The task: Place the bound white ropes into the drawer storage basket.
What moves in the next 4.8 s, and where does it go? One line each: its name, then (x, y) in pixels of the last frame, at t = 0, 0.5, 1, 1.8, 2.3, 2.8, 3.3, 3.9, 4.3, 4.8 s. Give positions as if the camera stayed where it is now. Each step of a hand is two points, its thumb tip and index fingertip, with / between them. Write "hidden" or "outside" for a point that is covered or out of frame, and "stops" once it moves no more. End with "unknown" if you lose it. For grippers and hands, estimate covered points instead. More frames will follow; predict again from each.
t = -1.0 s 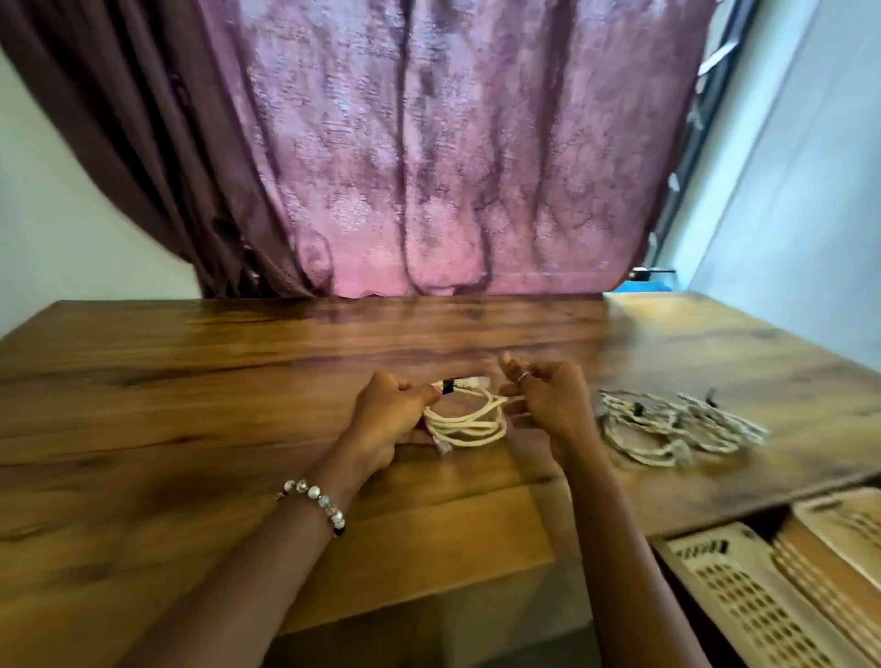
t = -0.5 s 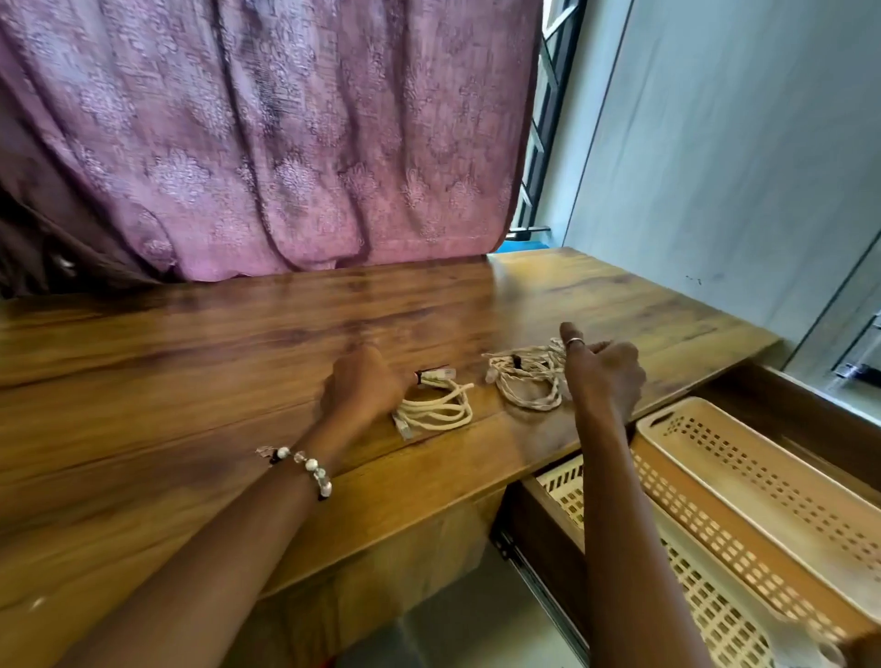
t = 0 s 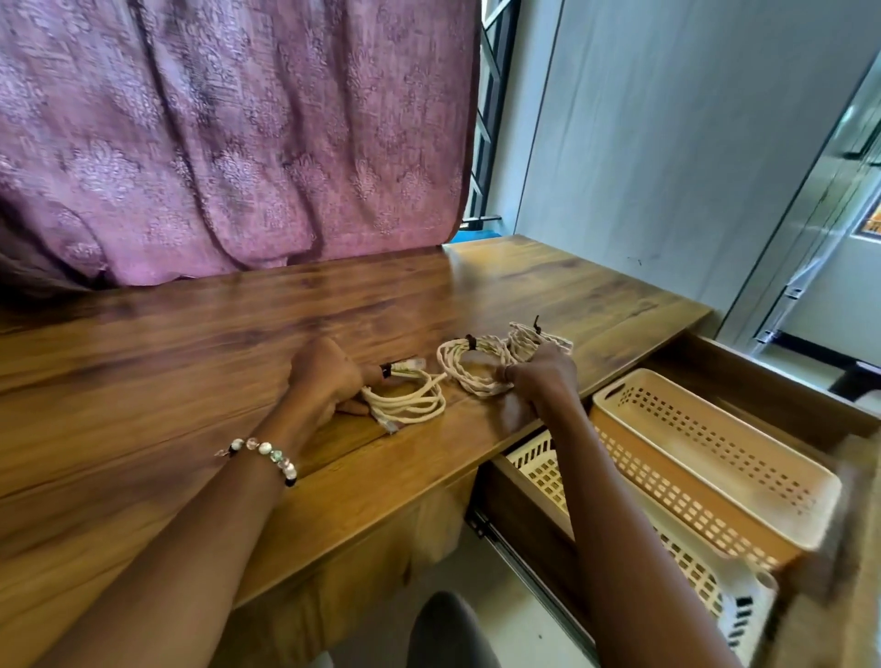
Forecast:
smooth coiled white rope: (406, 394) (412, 387) (567, 357) (687, 433) (699, 433) stops
twisted coiled white rope: (476, 365) (489, 380) (655, 379) (743, 482) (771, 469) stops
coiled white rope with upright zip tie: (540, 343) (540, 343) (540, 343) (540, 343) (540, 343) (536, 347) (648, 451) (628, 531) stops
wooden desk drawer: (681, 503) (681, 503) (681, 503) (681, 503) (681, 503) (681, 503) (681, 503) (681, 503) (671, 517) (631, 471)
left hand: (386, 382)/(365, 377) (389, 371)/(367, 369) (515, 340)/(497, 350) (646, 427)/(635, 412) (605, 307)/(606, 315) (524, 308)/(515, 325) (613, 416)/(611, 417) (614, 485)/(605, 470) (625, 460)/(621, 453) (575, 411)/(552, 381)
right hand: (490, 371)/(514, 377) (515, 356)/(530, 379) (674, 395)/(662, 393) (769, 472)/(763, 471) (698, 340)/(682, 348) (545, 330)/(553, 344) (677, 441)/(671, 443) (680, 498)/(676, 493) (817, 523)/(845, 529) (737, 468)/(737, 463)

